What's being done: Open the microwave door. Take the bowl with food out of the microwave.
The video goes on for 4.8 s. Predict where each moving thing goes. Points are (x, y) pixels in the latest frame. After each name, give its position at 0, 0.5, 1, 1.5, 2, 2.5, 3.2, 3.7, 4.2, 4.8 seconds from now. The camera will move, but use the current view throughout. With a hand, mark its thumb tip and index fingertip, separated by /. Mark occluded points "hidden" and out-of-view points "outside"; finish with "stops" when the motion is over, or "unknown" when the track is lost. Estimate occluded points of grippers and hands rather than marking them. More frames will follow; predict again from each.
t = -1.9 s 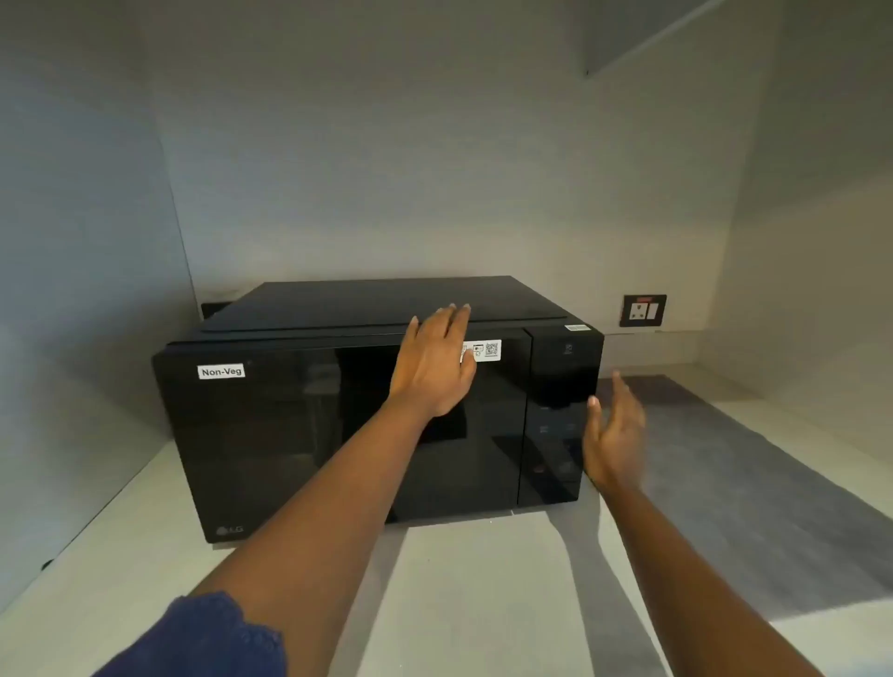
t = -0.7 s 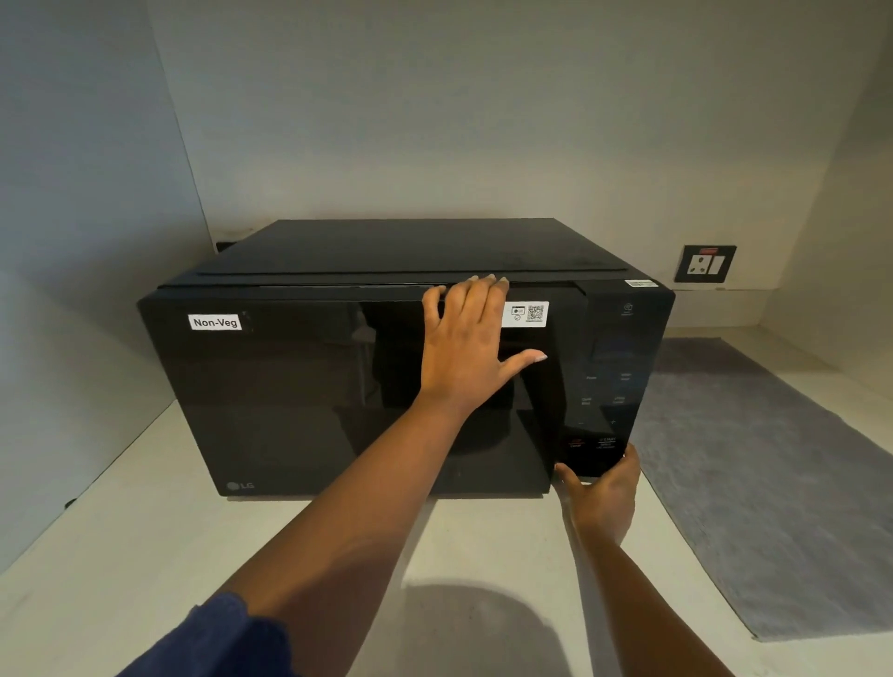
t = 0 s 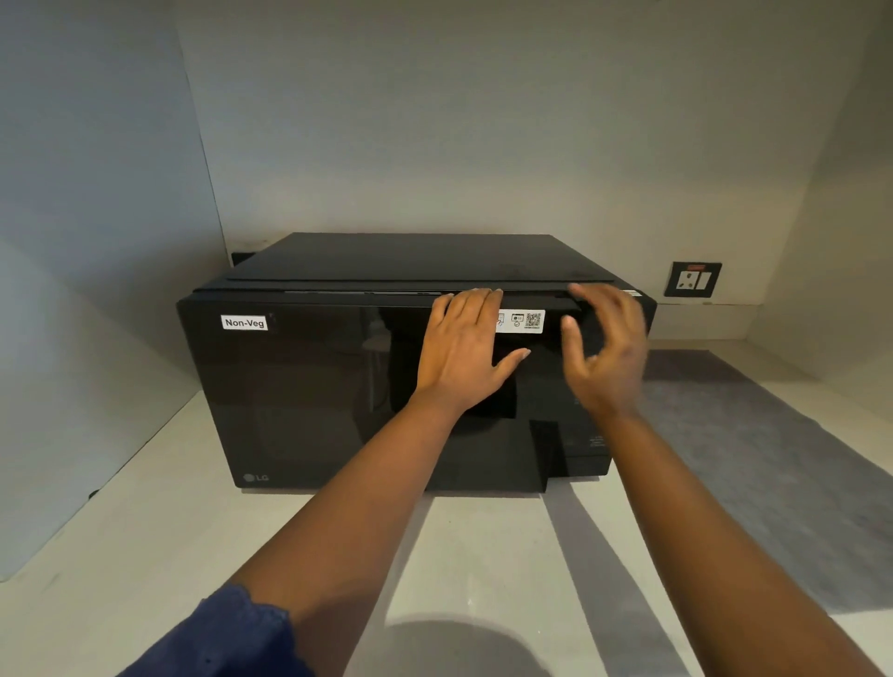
black microwave door: (374, 394) (373, 404) (367, 451) (252, 523) (135, 583) (105, 599) (51, 562) stops
left hand: (525, 343)/(491, 289) (474, 304)/(470, 295) (420, 326)/(396, 345) (296, 394)/(288, 381) (98, 462)/(78, 391) (47, 481)/(64, 418) (343, 404)/(318, 385) (342, 381)/(337, 375) (362, 367)/(361, 375) (379, 379)/(390, 373)
right hand: (571, 315)/(576, 288) (541, 323)/(529, 308) (541, 372)/(491, 372) (356, 514)/(267, 518) (50, 663)/outside outside (412, 445)/(391, 425) (431, 390)/(427, 382) (413, 365)/(419, 375) (446, 373)/(438, 385)

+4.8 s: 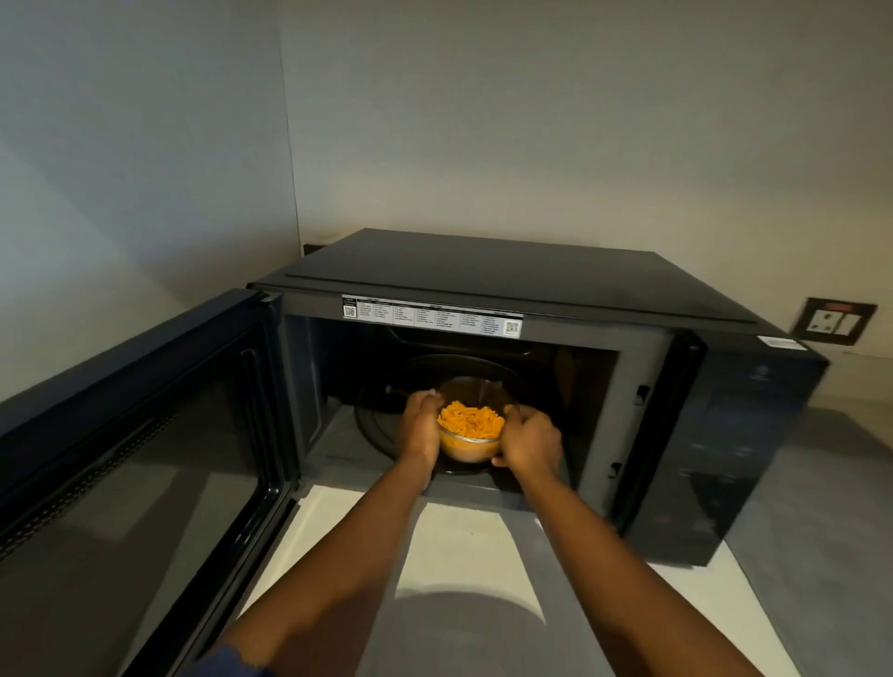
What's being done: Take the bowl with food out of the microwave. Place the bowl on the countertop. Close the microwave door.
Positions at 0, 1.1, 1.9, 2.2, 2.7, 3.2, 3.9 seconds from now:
glass bowl of orange food: (470, 423) outside outside outside outside outside outside
left hand: (435, 400)/(448, 396) (785, 537)/(792, 519) outside (885, 548)/outside outside/(875, 527) (877, 507)/(876, 490) (496, 410)/(498, 368)
right hand: (513, 405)/(502, 416) outside outside outside outside outside (631, 429)/(602, 401)

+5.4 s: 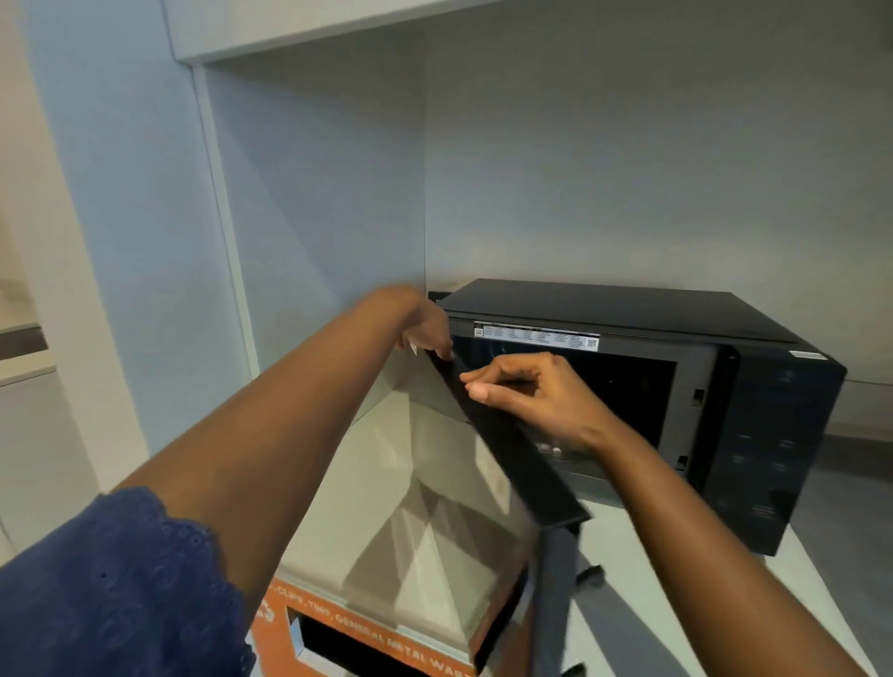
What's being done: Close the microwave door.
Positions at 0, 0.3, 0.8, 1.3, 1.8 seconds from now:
black microwave door: (467, 510) (546, 475) (550, 423) (543, 413) (546, 413)
left hand: (448, 356)/(439, 346) (504, 354)/(519, 335) (615, 384)/(582, 313) (600, 380)/(582, 318) (598, 369)/(581, 317)
right hand: (460, 396)/(461, 396) (582, 425)/(554, 364) (640, 404)/(657, 319) (640, 392)/(658, 328) (639, 376)/(662, 322)

